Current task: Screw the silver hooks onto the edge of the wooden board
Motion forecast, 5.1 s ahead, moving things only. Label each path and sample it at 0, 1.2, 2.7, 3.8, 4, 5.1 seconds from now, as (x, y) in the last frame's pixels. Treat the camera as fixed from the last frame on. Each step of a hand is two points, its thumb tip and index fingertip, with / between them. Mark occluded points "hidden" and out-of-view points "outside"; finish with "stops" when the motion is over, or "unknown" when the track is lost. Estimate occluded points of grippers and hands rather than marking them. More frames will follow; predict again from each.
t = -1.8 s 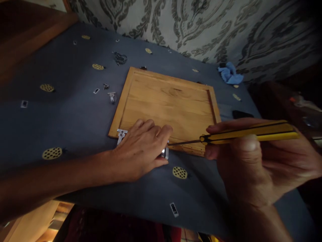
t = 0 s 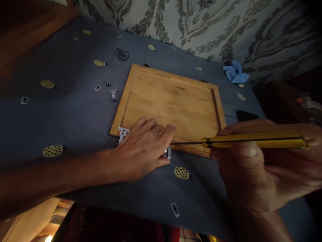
yellow and black screwdriver: (239, 141) (231, 123) (227, 123) (225, 120) (216, 108) (222, 116)
left hand: (168, 158)/(168, 141) (166, 159)/(167, 141) (167, 145)/(167, 128) (168, 146)/(167, 129) (168, 147)/(167, 128) (165, 146)/(164, 128)
right hand: (227, 143)/(243, 141) (259, 108)/(231, 120) (246, 114)/(222, 116) (213, 121)/(222, 112) (209, 112)/(207, 101) (219, 109)/(206, 107)

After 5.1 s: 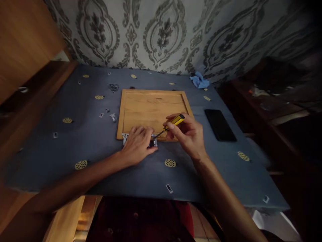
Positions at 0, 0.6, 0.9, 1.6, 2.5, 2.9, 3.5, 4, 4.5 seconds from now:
yellow and black screwdriver: (171, 125) (169, 132) (162, 127) (173, 129) (169, 129) (176, 129) (172, 129) (172, 129) (177, 130)
right hand: (166, 123)/(166, 120) (165, 132)/(165, 127) (155, 130)/(164, 128) (172, 124)/(178, 127) (159, 130)/(166, 131) (175, 125)/(178, 127) (167, 128)/(171, 128) (164, 130)/(167, 130) (172, 127)/(174, 128)

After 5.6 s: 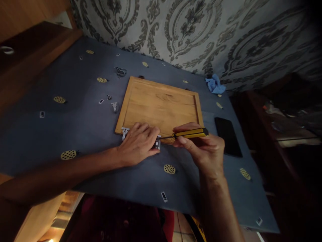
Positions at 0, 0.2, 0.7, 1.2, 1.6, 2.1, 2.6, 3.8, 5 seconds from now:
right hand: (175, 136)/(175, 137) (173, 133)/(178, 137) (182, 132)/(182, 140) (174, 132)/(177, 130) (175, 133)/(178, 135) (180, 130)/(182, 132) (175, 132)/(176, 133) (174, 133)/(173, 132) (176, 133)/(177, 134)

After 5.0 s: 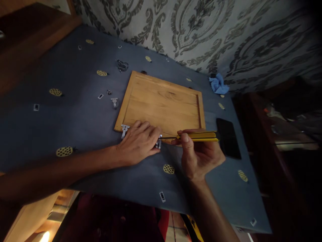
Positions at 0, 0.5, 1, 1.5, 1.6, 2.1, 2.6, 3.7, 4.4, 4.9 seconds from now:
yellow and black screwdriver: (190, 136) (188, 137) (193, 134) (189, 135) (189, 137) (190, 134) (191, 135) (205, 136) (199, 129) (197, 125)
left hand: (158, 149)/(156, 136) (158, 149)/(156, 137) (157, 148)/(157, 135) (158, 148)/(157, 135) (158, 148)/(157, 135) (158, 148)/(157, 135) (158, 147)/(157, 135) (158, 148)/(156, 136) (156, 152)/(159, 136) (127, 136)/(124, 125)
right hand: (180, 133)/(181, 134) (175, 133)/(177, 134) (184, 130)/(185, 131) (177, 132)/(179, 133) (176, 133)/(178, 134) (175, 131)/(180, 135) (179, 131)/(180, 131) (202, 132)/(193, 131) (205, 122)/(194, 124) (209, 119)/(201, 118)

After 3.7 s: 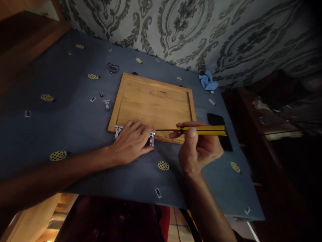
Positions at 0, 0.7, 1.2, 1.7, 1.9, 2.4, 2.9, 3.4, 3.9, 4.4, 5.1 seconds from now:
yellow and black screwdriver: (190, 130) (186, 124) (185, 121) (180, 120) (173, 117) (167, 121) (158, 125) (155, 127) (155, 127) (174, 117) (148, 115)
left hand: (152, 146)/(149, 134) (150, 149)/(151, 134) (115, 135)/(113, 125) outside outside/(106, 237) (125, 147)/(125, 124) (126, 139)/(131, 121) (128, 144)/(131, 123) (126, 144)/(130, 122) (126, 142)/(129, 123) (127, 141)/(128, 122)
right hand: (186, 126)/(180, 126) (190, 117)/(182, 120) (194, 114)/(189, 114) (186, 107)/(186, 116) (180, 108)/(179, 114) (173, 117)/(177, 113) (162, 126)/(162, 122) (159, 130)/(156, 124) (162, 130)/(162, 130) (176, 114)/(179, 113) (149, 112)/(149, 112)

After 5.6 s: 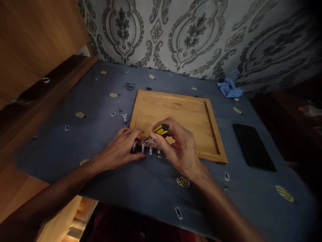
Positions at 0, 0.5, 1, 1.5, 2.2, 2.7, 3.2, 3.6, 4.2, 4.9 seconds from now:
yellow and black screwdriver: (158, 132) (153, 130) (151, 129) (167, 128) (160, 131) (156, 132) (154, 131) (153, 131) (153, 131) (190, 135)
right hand: (151, 132)/(155, 135) (148, 132)/(149, 135) (143, 129)/(153, 138) (161, 127)/(165, 130) (154, 130)/(158, 134) (148, 132)/(153, 133) (146, 134)/(150, 137) (147, 131)/(153, 138) (145, 131)/(155, 140) (184, 131)/(186, 132)

